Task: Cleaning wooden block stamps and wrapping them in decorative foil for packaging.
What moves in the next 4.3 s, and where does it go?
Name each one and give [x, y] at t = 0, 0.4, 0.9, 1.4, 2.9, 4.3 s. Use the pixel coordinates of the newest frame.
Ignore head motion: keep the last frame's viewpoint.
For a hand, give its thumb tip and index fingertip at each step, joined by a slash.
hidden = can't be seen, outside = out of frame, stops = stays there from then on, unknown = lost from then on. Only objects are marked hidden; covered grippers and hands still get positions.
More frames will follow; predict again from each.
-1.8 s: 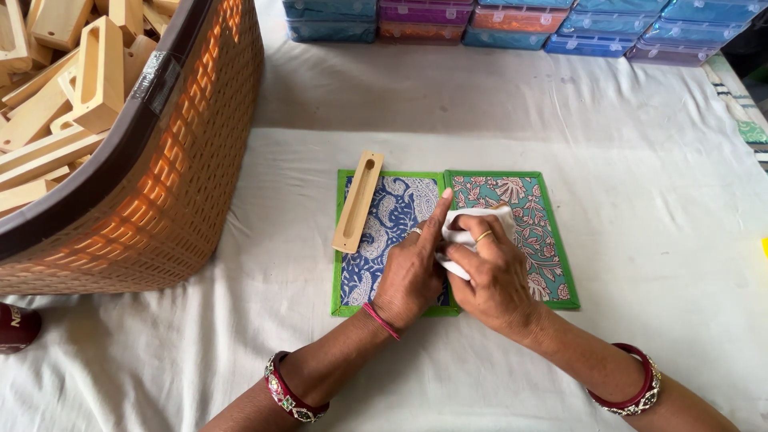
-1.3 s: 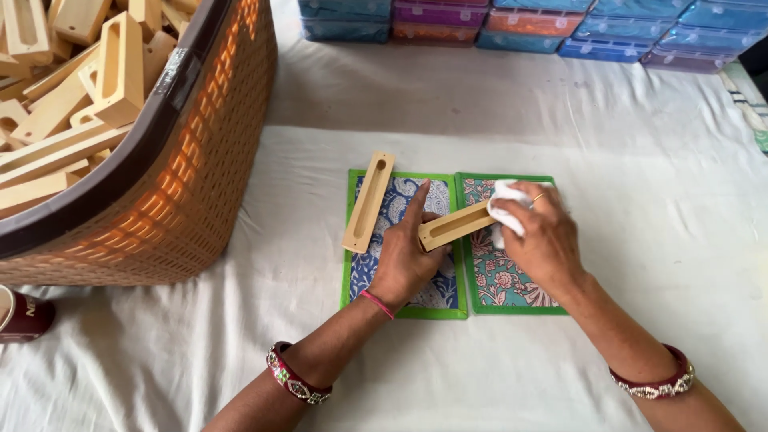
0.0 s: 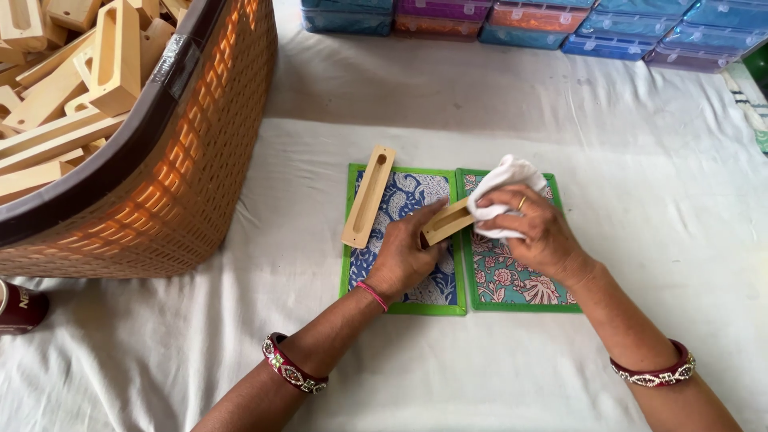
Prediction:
white cloth: [504, 190] [517, 191] [521, 186] [484, 212] [514, 197] [529, 200]
left hand: [443, 245]/[441, 190] [435, 205]/[441, 220] [454, 222]/[453, 212] [472, 247]/[460, 228] [430, 196]/[432, 213] [443, 217]/[441, 241]
right hand: [498, 226]/[479, 230] [516, 210]/[501, 193] [498, 229]/[483, 188] [487, 249]/[479, 212] [479, 220]/[510, 189] [516, 209]/[499, 196]

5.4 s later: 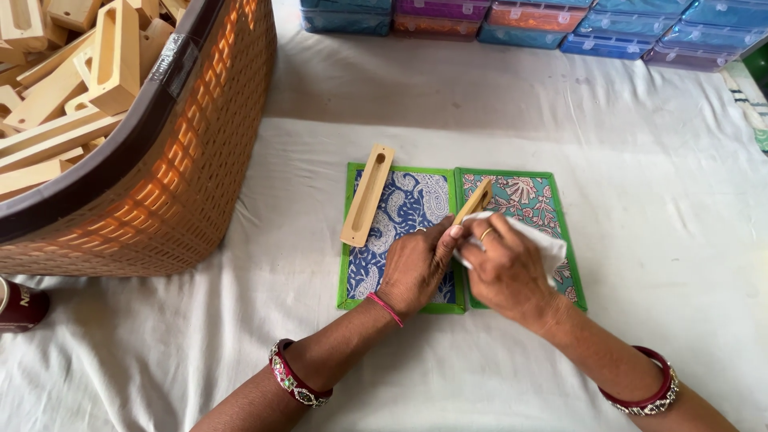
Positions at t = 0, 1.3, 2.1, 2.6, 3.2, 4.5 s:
white cloth: [518, 240] [534, 203] [553, 225] [557, 229] [510, 238] [490, 231]
grooved wooden block: [367, 194] [459, 218] [471, 231] [470, 232] [473, 228] [463, 215]
left hand: [458, 228]/[453, 218] [447, 252]/[441, 209] [444, 264]/[466, 199] [448, 269]/[463, 191] [471, 251]/[454, 181] [452, 238]/[459, 203]
right hand: [473, 251]/[462, 244] [520, 212]/[503, 202] [505, 227]/[491, 220] [494, 239]/[491, 233] [514, 238]/[504, 221] [501, 232]/[496, 215]

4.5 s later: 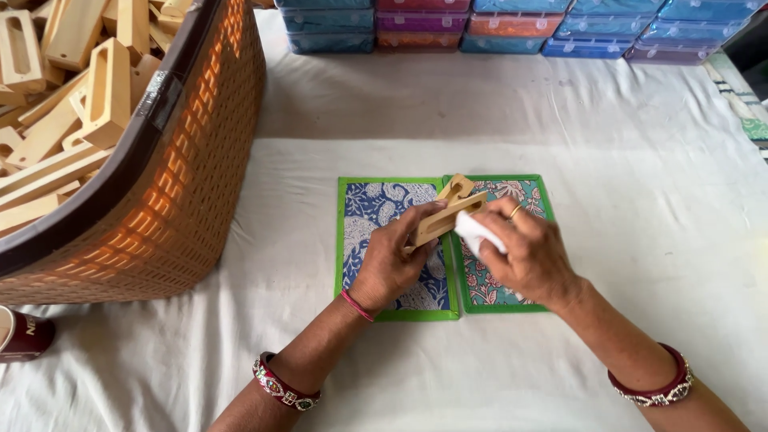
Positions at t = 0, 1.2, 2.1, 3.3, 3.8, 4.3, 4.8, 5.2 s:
white cloth: [478, 233] [539, 203] [632, 200] [624, 222] stops
grooved wooden block: [446, 198] [446, 198] [446, 198] [451, 231] [436, 236] hidden hidden hidden
grooved wooden block: [446, 220] [461, 228] [484, 209] [514, 263] [481, 214] [432, 237] [433, 235] [419, 188]
left hand: [438, 242]/[443, 208] [441, 235]/[435, 235] [444, 237]/[447, 219] [405, 253]/[418, 209] [409, 262]/[410, 193] [400, 261]/[404, 187] [400, 257]/[404, 186] [357, 208]/[350, 155]
right hand: [487, 233]/[481, 217] [546, 210]/[540, 203] [635, 209]/[638, 170] [530, 285]/[534, 254] [486, 241]/[483, 193] [439, 260]/[433, 223] [443, 258]/[435, 220] [425, 210]/[420, 176]

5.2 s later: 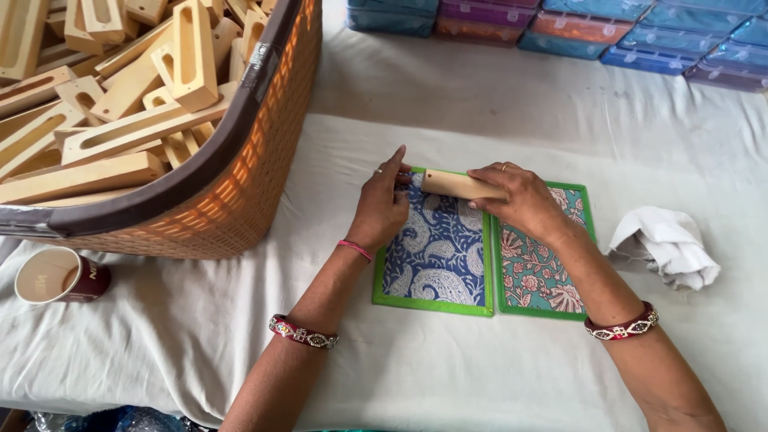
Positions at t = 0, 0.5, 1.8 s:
grooved wooden block: [468, 186] [479, 178] [534, 235]
left hand: [404, 198]/[405, 145] [418, 194]/[421, 151] [468, 243]/[488, 199]
right hand: [471, 209]/[470, 175] [508, 212]/[508, 170] [562, 262]/[563, 225]

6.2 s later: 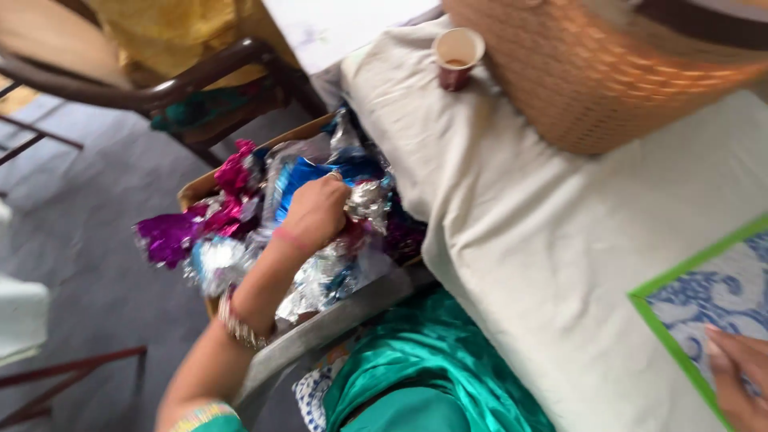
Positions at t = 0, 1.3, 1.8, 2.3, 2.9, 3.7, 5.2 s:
blue and silver foil sheet: [314, 182] outside outside [748, 369] [737, 376] [726, 389] [704, 393]
left hand: [337, 208]/[342, 203] outside outside [707, 289]/[737, 263] [667, 263]/[715, 240] outside outside

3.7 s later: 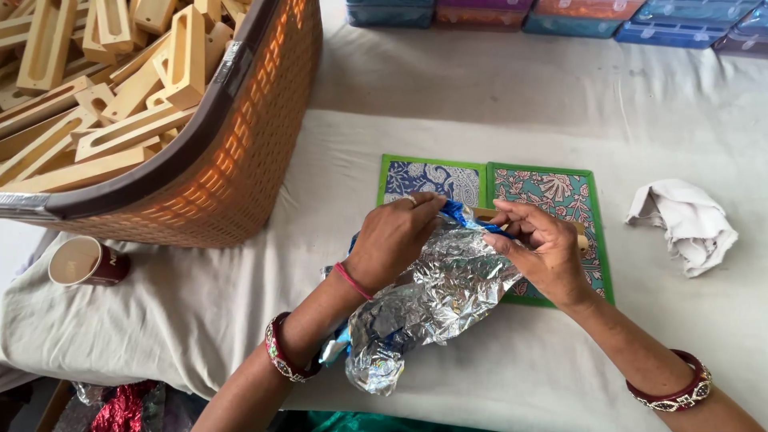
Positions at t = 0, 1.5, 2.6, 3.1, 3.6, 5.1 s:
blue and silver foil sheet: [426, 288] [424, 301] [420, 322] [419, 318] [430, 287] [395, 303]
left hand: [436, 224]/[441, 199] [411, 212]/[408, 212] [439, 228]/[426, 227] [419, 210]/[413, 218] [384, 174]/[379, 187] [342, 165]/[335, 172]
right hand: [491, 241]/[495, 204] [492, 251]/[486, 219] [465, 249]/[474, 244] [490, 264]/[498, 262] [505, 234]/[512, 203] [559, 257]/[561, 227]

